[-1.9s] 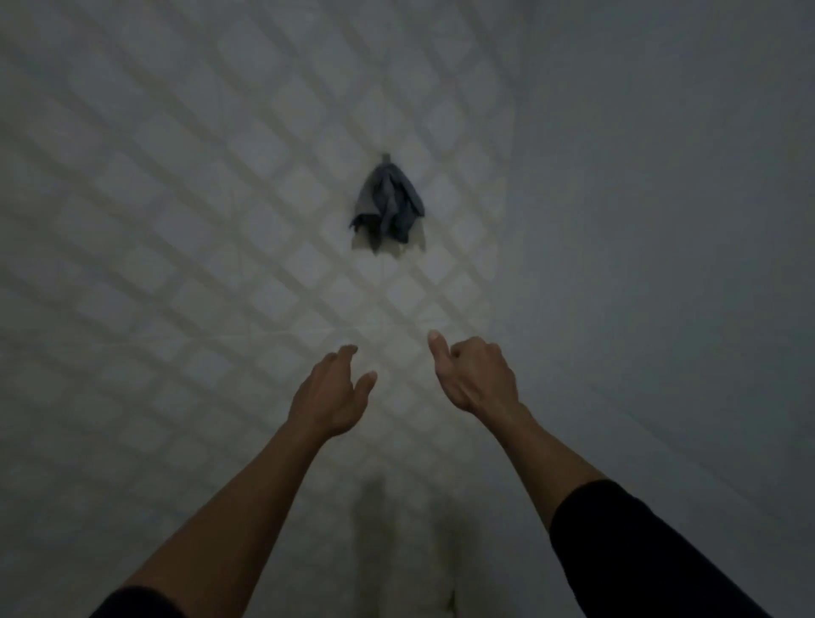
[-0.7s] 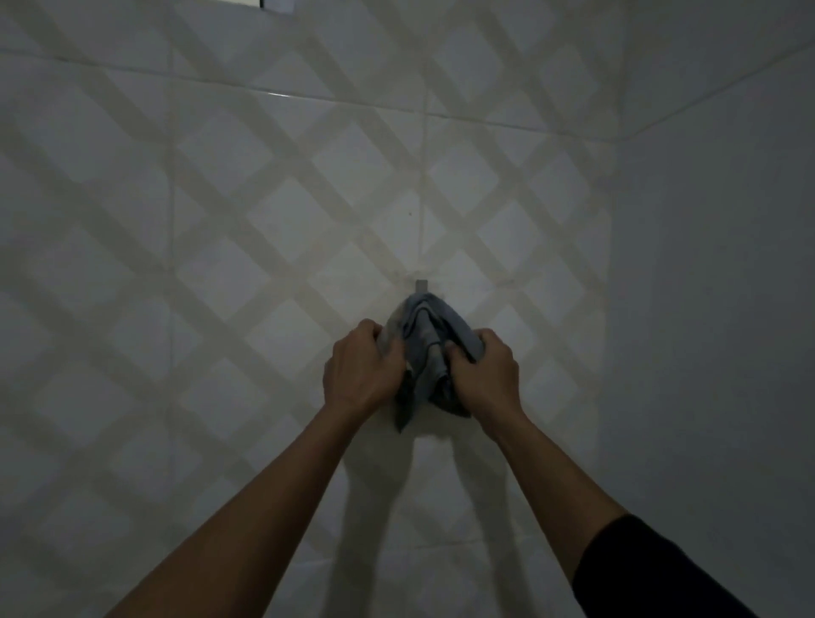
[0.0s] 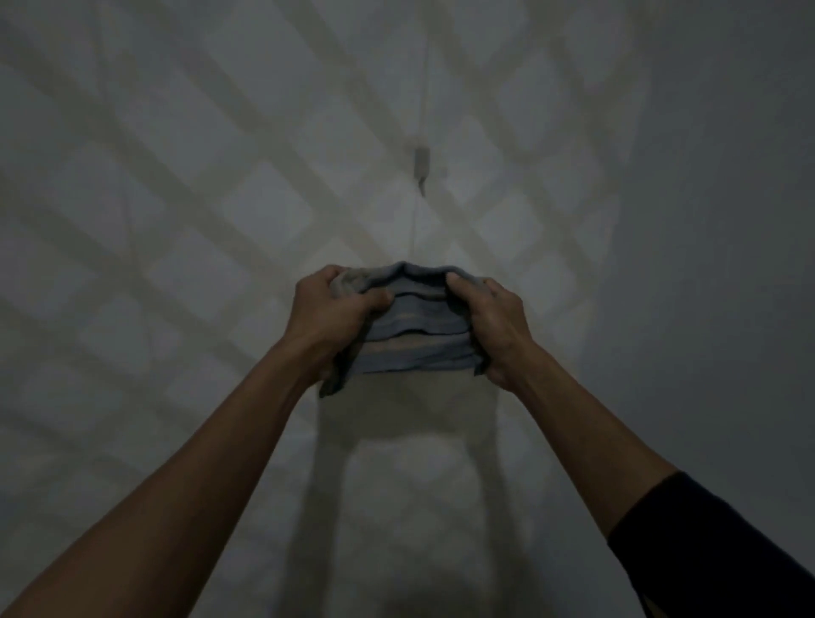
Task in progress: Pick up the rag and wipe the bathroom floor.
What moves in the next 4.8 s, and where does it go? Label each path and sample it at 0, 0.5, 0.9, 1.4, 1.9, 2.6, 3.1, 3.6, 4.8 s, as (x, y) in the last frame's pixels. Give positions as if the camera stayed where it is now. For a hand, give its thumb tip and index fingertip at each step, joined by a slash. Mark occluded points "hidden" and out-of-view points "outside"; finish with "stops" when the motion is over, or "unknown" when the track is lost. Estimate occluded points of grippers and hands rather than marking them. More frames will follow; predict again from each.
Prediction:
gray-blue cloth rag: (411, 321) outside outside outside outside outside outside outside outside
left hand: (392, 296)/(371, 289) (388, 592)/(390, 592) outside outside outside outside outside outside outside
right hand: (447, 277)/(449, 295) (459, 562)/(441, 556) outside outside outside outside outside outside outside

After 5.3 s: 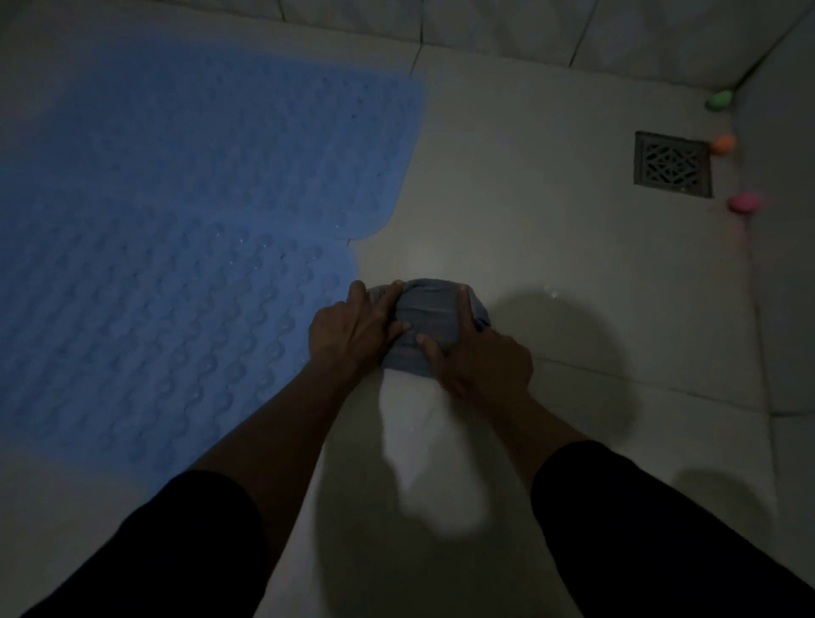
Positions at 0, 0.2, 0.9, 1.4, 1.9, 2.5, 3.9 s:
gray-blue cloth rag: (428, 325) (409, 365) (338, 498) (283, 577) (200, 610) (99, 554) outside
left hand: (408, 318)/(395, 272) (390, 358)/(379, 309) (318, 499)/(296, 442) (260, 587)/(224, 533) outside/(122, 606) (85, 588)/(41, 576) outside
right hand: (425, 332)/(472, 280) (403, 376)/(457, 319) (333, 519)/(380, 434) (292, 597)/(312, 496) (210, 614)/(196, 517) (109, 555)/(93, 477) outside

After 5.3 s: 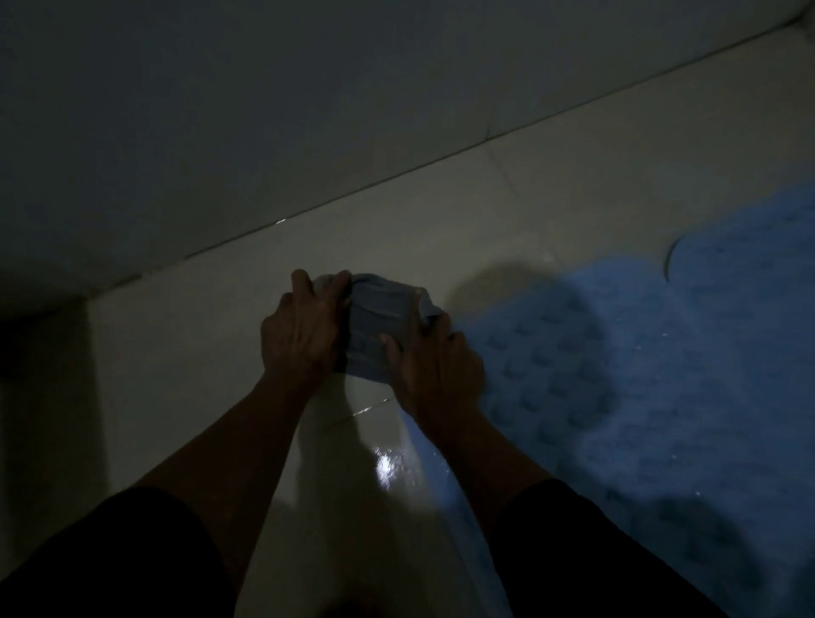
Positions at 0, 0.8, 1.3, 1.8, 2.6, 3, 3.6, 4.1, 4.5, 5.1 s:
gray-blue cloth rag: (376, 326) (517, 262) (582, 234) (672, 200) (763, 174) (814, 156) outside outside outside outside
left hand: (350, 320)/(343, 272) (505, 226)/(505, 199) (579, 197)/(578, 173) (665, 167)/(671, 140) (759, 144)/(759, 117) outside/(805, 110) outside outside outside outside
right hand: (388, 337)/(422, 300) (533, 269)/(568, 267) (587, 252)/(613, 255) (695, 204)/(736, 192) (783, 179)/outside outside outside outside outside outside

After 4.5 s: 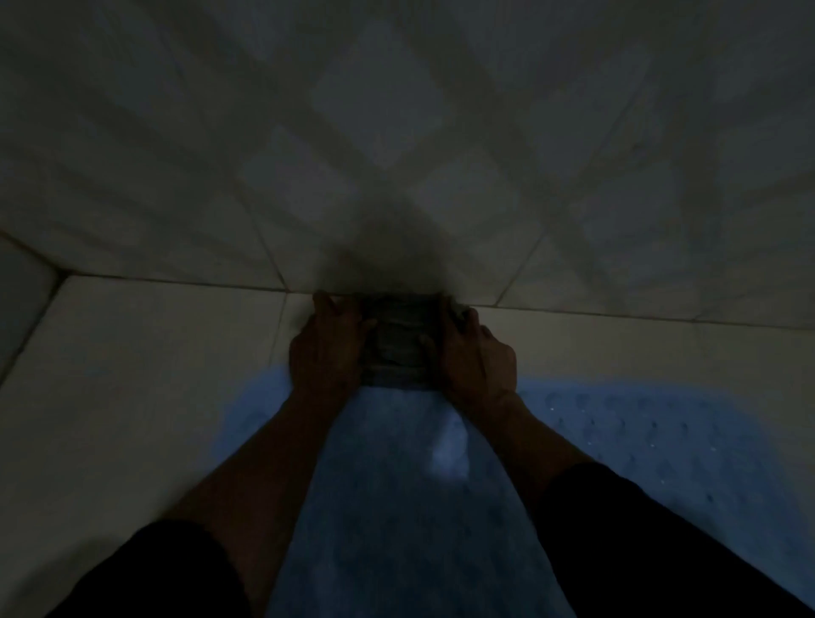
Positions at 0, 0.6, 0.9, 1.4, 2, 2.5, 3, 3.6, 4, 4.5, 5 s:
gray-blue cloth rag: (399, 340) (535, 347) (587, 348) (685, 355) (775, 376) outside (759, 334) outside hidden hidden hidden
left hand: (377, 318)/(360, 310) (510, 327)/(491, 311) (568, 330)/(542, 314) (669, 339)/(634, 323) (755, 358)/(737, 335) (814, 381)/(800, 367) (706, 308)/(676, 307) outside/(780, 284) unknown
right hand: (425, 332)/(447, 291) (561, 338)/(575, 301) (615, 341)/(627, 308) (720, 344)/(731, 314) outside outside outside outside unknown

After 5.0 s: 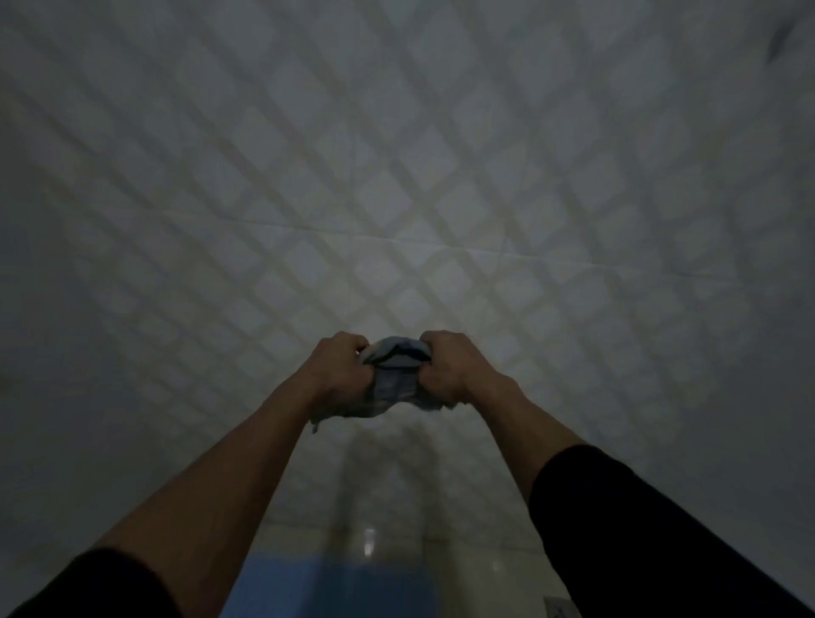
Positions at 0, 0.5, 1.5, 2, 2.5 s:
gray-blue cloth rag: (396, 376) (554, 282) (808, 78) (789, 77) (777, 94)
left hand: (365, 370)/(366, 370) (529, 242)/(528, 241) outside/(813, 17) (789, 17)/(780, 24) (787, 35)/(771, 37)
right hand: (426, 367)/(422, 362) (604, 215)/(613, 258) outside (808, 66)/(807, 24) (796, 79)/(801, 45)

